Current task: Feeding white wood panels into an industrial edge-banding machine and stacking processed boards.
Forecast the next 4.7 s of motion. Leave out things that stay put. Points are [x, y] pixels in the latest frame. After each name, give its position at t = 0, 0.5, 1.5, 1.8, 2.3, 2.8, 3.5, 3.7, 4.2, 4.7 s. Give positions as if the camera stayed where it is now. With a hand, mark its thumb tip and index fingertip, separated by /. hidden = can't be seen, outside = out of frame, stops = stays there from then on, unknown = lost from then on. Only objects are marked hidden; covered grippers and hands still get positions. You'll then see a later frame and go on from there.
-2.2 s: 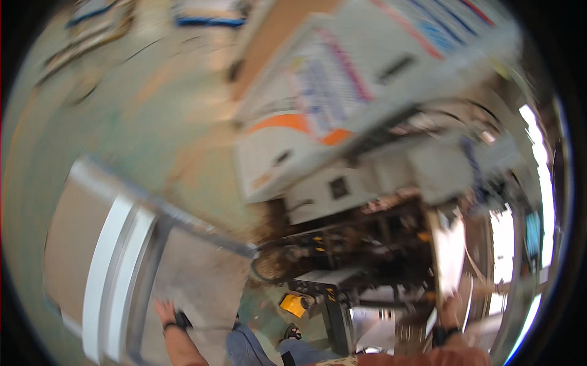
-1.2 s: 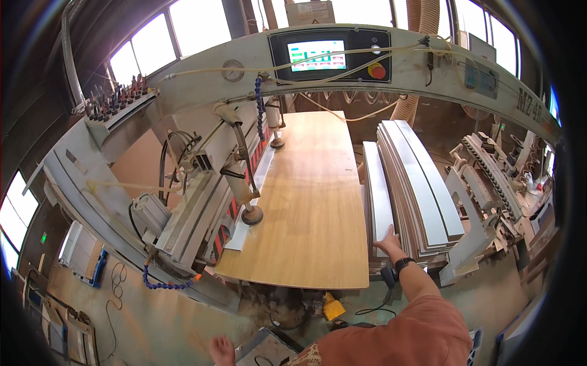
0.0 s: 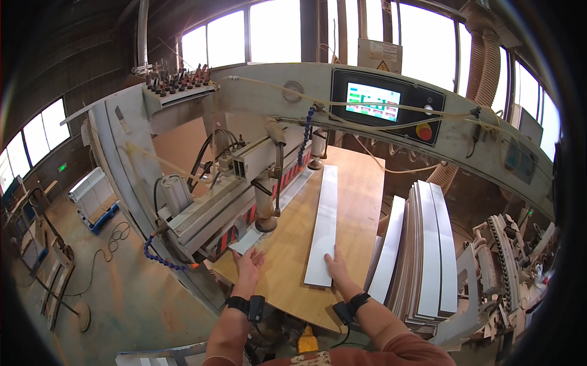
long white wood panel: [287, 195] [228, 278] outside outside outside outside [137, 360] stops
long white wood panel: [326, 222] [313, 210] [264, 213] [280, 207] stops
left hand: [253, 250]/[244, 248] [164, 357]/[163, 350] outside outside outside outside outside outside/[206, 364] [208, 285]/[213, 283] [251, 259]/[238, 252]
right hand: [327, 256]/[336, 246] [315, 236]/[320, 226] [271, 231]/[273, 234] [344, 252]/[342, 245] [360, 264]/[365, 256] [331, 263]/[340, 258] [355, 275]/[354, 277] [391, 290]/[402, 289] [369, 291]/[392, 279] [374, 274]/[375, 270]

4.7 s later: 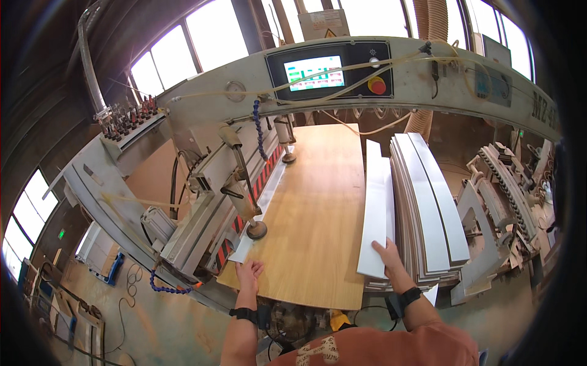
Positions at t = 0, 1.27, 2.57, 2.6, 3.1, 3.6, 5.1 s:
long white wood panel: [265, 197] [233, 306] outside outside outside outside outside
long white wood panel: [375, 209] [298, 199] [268, 204] stops
long white wood panel: [389, 201] [389, 201] hidden hidden hidden hidden [379, 211]
left hand: [253, 261]/[240, 258] outside outside outside outside outside [250, 266]/[244, 263]
right hand: [374, 243]/[374, 238] [308, 221]/[312, 210] [320, 249]/[325, 235] [319, 249]/[323, 240] [300, 291]/[306, 281] [337, 233]/[341, 230] [376, 246]/[376, 243]

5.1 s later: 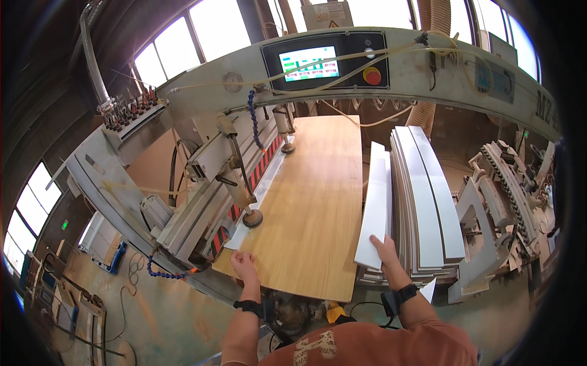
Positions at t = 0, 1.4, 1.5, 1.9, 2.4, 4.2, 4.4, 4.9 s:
long white wood panel: [261, 188] [260, 215] [250, 245] [234, 362] [218, 365] outside outside outside
long white wood panel: [375, 203] [321, 193] [318, 190] [264, 193] [260, 203] hidden hidden [266, 193]
left hand: [246, 254]/[240, 251] [244, 288]/[240, 285] [211, 329]/[211, 328] outside outside outside outside [283, 361]/[289, 361]
right hand: [371, 238]/[371, 236] [335, 220]/[335, 209] [329, 211]/[328, 201] [256, 232]/[262, 218] [256, 221]/[259, 222] [288, 224]/[299, 232] [287, 230]/[295, 237] [291, 256]/[291, 262]

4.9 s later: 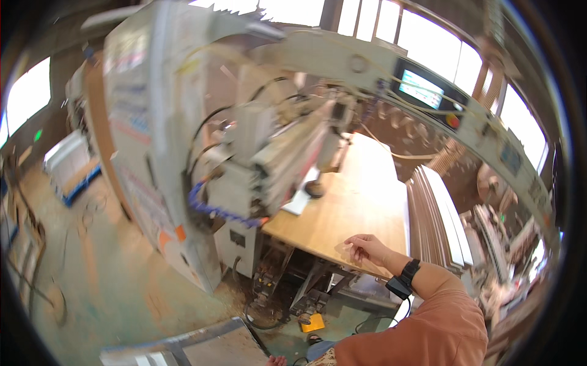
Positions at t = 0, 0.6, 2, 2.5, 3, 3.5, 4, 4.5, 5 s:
long white wood panel: [310, 181] [310, 181] [312, 163] [263, 271] [240, 365] [213, 365] outside outside outside
long white wood panel: hidden [399, 226] [365, 198] [356, 180] [302, 172] [299, 181] [302, 181] [308, 170] [308, 170]
left hand: [271, 362]/[278, 363] [220, 334]/[219, 329] [290, 209]/[282, 209] outside/[181, 360] outside outside outside outside outside
right hand: [356, 234]/[351, 241] [385, 267]/[404, 258] [387, 232]/[386, 224] [369, 202]/[366, 194] [290, 209]/[299, 199] [287, 218]/[299, 215] [291, 215]/[302, 212] [331, 223]/[332, 232] [344, 207]/[348, 216]

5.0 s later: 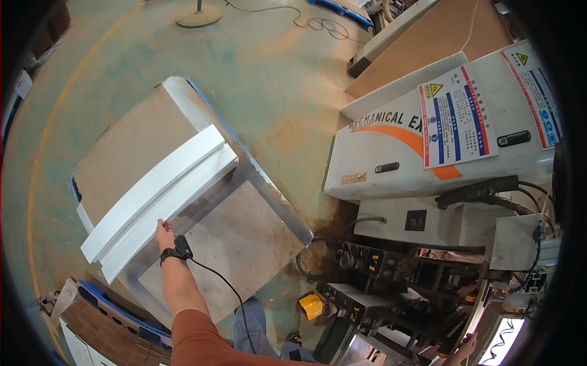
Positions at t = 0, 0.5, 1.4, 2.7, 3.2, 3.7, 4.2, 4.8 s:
long white wood panel: [168, 210] outside stops
long white wood panel: [484, 276] [484, 276] [484, 276] [484, 276] [471, 283] [340, 334] [317, 331] [276, 333]
long white wood panel: hidden hidden [426, 364] [463, 337] [469, 329] [481, 276] [479, 271] [481, 269]
left hand: [157, 219]/[160, 220] [179, 240]/[185, 243] [302, 257]/[302, 246] [476, 298]/[470, 281] [440, 307]/[442, 303] [296, 319]/[300, 297] [273, 314]/[270, 296] [235, 329]/[223, 309]
right hand: [478, 330]/[468, 335] [464, 334]/[459, 336] outside outside/[452, 361] [463, 361]/[465, 355] [474, 287]/[475, 286] [478, 281]/[472, 281] [475, 283]/[481, 284]

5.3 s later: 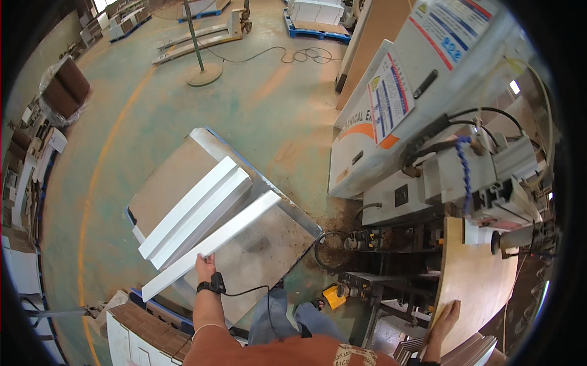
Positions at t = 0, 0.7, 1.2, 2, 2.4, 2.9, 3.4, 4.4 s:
long white wood panel: [211, 244] [210, 211] [247, 189] stops
long white wood panel: [482, 233] [482, 233] [482, 233] [482, 233] [482, 233] [482, 233] [482, 233] [349, 265]
long white wood panel: hidden hidden hidden [460, 348] [469, 355] [490, 309] [489, 296] [493, 255]
left hand: [198, 253]/[202, 252] [196, 224]/[197, 222] [264, 270]/[259, 262] [446, 253]/[444, 252] [456, 265]/[456, 261] [456, 265]/[457, 259] [459, 251]/[449, 229] [245, 255]/[251, 238]
right hand: [449, 308]/[458, 303] [465, 320]/[463, 324] [452, 324]/[452, 322] [425, 343]/[430, 358] [456, 354]/[453, 351] [479, 315]/[479, 312] [471, 303]/[476, 302] [479, 263]/[483, 260]

